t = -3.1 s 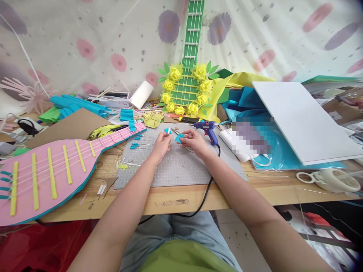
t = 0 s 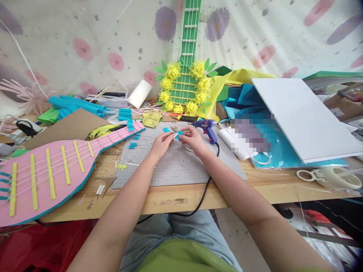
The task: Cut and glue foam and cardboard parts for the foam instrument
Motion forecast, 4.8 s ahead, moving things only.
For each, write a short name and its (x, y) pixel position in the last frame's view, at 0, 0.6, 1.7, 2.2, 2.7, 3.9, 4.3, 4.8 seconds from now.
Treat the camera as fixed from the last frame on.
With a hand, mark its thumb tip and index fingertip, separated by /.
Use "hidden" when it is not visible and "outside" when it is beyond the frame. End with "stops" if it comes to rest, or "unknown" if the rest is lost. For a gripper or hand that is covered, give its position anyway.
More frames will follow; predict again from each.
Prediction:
small teal paper piece: (179, 136) (171, 133) (169, 134) (170, 135) (173, 132) (171, 136) (177, 138) (178, 140)
left hand: (175, 136)/(177, 135) (170, 130)/(172, 132) (173, 135)/(168, 131) (174, 135)/(169, 131) (172, 136)/(169, 130) (176, 137)/(167, 134) (180, 142)/(172, 132) (177, 141)/(170, 134)
right hand: (178, 137)/(182, 132) (171, 139)/(174, 138) (174, 141)/(173, 143) (174, 141)/(175, 144) (175, 137)/(177, 140) (176, 137)/(178, 139) stops

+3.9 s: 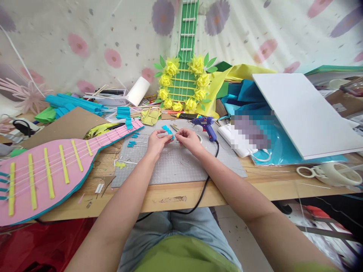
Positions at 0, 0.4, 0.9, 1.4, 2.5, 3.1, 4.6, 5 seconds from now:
small teal paper piece: (170, 134) (175, 136) (177, 138) (177, 139) (175, 136) (174, 136) (176, 138) (176, 138)
left hand: (174, 135)/(166, 132) (179, 139)/(170, 130) (176, 139)/(169, 132) (176, 136)/(169, 132) (174, 136)/(163, 132) (175, 134)/(161, 133) (177, 135)/(170, 127) (178, 136)/(171, 127)

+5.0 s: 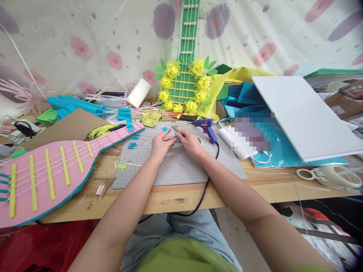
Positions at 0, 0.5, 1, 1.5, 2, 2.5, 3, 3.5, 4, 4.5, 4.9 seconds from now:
small teal paper piece: (177, 140) (176, 140) (174, 139) (172, 136) (172, 137) (171, 138) (170, 136) (170, 136) (169, 138) (164, 135) (164, 134)
left hand: (179, 138)/(172, 129) (178, 138)/(171, 131) (177, 138)/(171, 130) (174, 136)/(168, 129) (174, 135)/(169, 131) (173, 134)/(161, 136) (169, 132)/(156, 134) (169, 132)/(159, 133) (169, 132)/(157, 134) (163, 131)/(152, 134) (164, 131)/(155, 134)
right hand: (175, 133)/(179, 140) (174, 135)/(178, 141) (175, 135)/(177, 140) (173, 136)/(175, 139) (174, 137)/(175, 140) (173, 137)/(174, 139) (169, 139)/(172, 138) (171, 139)/(173, 142) (170, 141)/(172, 144) (222, 111)/(227, 109) (199, 129)/(204, 129)

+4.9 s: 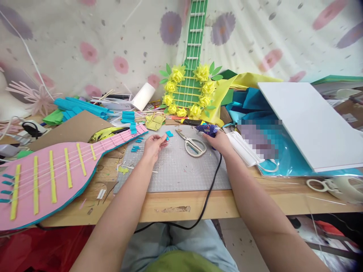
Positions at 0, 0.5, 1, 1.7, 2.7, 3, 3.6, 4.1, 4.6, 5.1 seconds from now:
small teal paper piece: (167, 138) (167, 139) (167, 138) (170, 140) (165, 137) (164, 137) (168, 141) (172, 143) (173, 143) (174, 139)
blue hot glue gun: (209, 130) (189, 136) (189, 137) (191, 135) (209, 127) (207, 128) stops
left hand: (168, 135)/(159, 137) (168, 136)/(159, 137) (168, 135)/(159, 137) (170, 136)/(162, 138) (165, 133)/(160, 137) (163, 133)/(157, 137) (168, 136)/(156, 139) (172, 134)/(160, 138) (176, 139)/(162, 136) (177, 140)/(165, 135)
right hand: (203, 133)/(208, 134) (186, 142)/(188, 144) (186, 142)/(187, 144) (187, 140)/(189, 143) (203, 128)/(205, 133) (200, 130)/(206, 133) (173, 147)/(174, 146) (175, 147)/(173, 148) (176, 147)/(175, 148) (177, 144)/(176, 146)

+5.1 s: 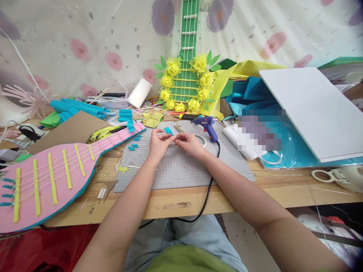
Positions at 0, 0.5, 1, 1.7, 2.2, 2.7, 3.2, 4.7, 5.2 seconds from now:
small teal paper piece: (172, 136) (174, 131) (178, 128) (179, 130) (178, 130) (178, 132) (165, 134) stops
yellow cardboard piece with thin side strips: (152, 119) (152, 119) (152, 119) (152, 119) (152, 119) (156, 119) (154, 112) (140, 128) (164, 137)
left hand: (175, 137)/(163, 132) (172, 136)/(161, 135) (156, 129)/(156, 131) (152, 129)/(152, 130) (151, 121)/(150, 122) (158, 108)/(153, 116) (153, 117)/(151, 112) (143, 135)/(137, 131) (163, 146)/(163, 139)
right hand: (175, 141)/(174, 142) (176, 139)/(175, 141) (180, 136)/(179, 137) (178, 141)/(178, 134) (178, 142)/(177, 133) (180, 142)/(178, 134) (181, 144)/(177, 135) (158, 117)/(157, 115) (181, 114)/(180, 116)

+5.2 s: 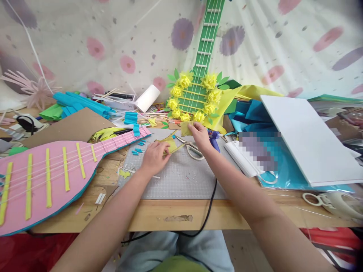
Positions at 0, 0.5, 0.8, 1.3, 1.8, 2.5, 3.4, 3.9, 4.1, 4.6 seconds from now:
yellow cardboard piece with thin side strips: (170, 145) (170, 152) (168, 152) (170, 152) (171, 152) (172, 149) (180, 149) (182, 153) (185, 151) (185, 150)
small yellow cardboard square: (187, 128) (187, 142) (187, 144) (180, 147) (180, 147) (179, 145) (188, 143) (188, 148) stops
left hand: (169, 154)/(170, 148) (173, 159)/(167, 139) (171, 161)/(161, 139) (173, 161)/(164, 141) (175, 161)/(165, 143) (179, 156)/(167, 135) (182, 159)/(179, 137) (184, 163)/(180, 140) (190, 161)/(182, 138) (188, 157)/(183, 137)
right hand: (189, 125)/(188, 127) (189, 144)/(187, 141) (189, 143)/(191, 146) (183, 147)/(188, 150) (183, 147)/(186, 149) (182, 148)/(185, 148) (190, 142)/(187, 145) (189, 146)/(193, 152) (188, 147)/(194, 152) (186, 143)/(188, 152)

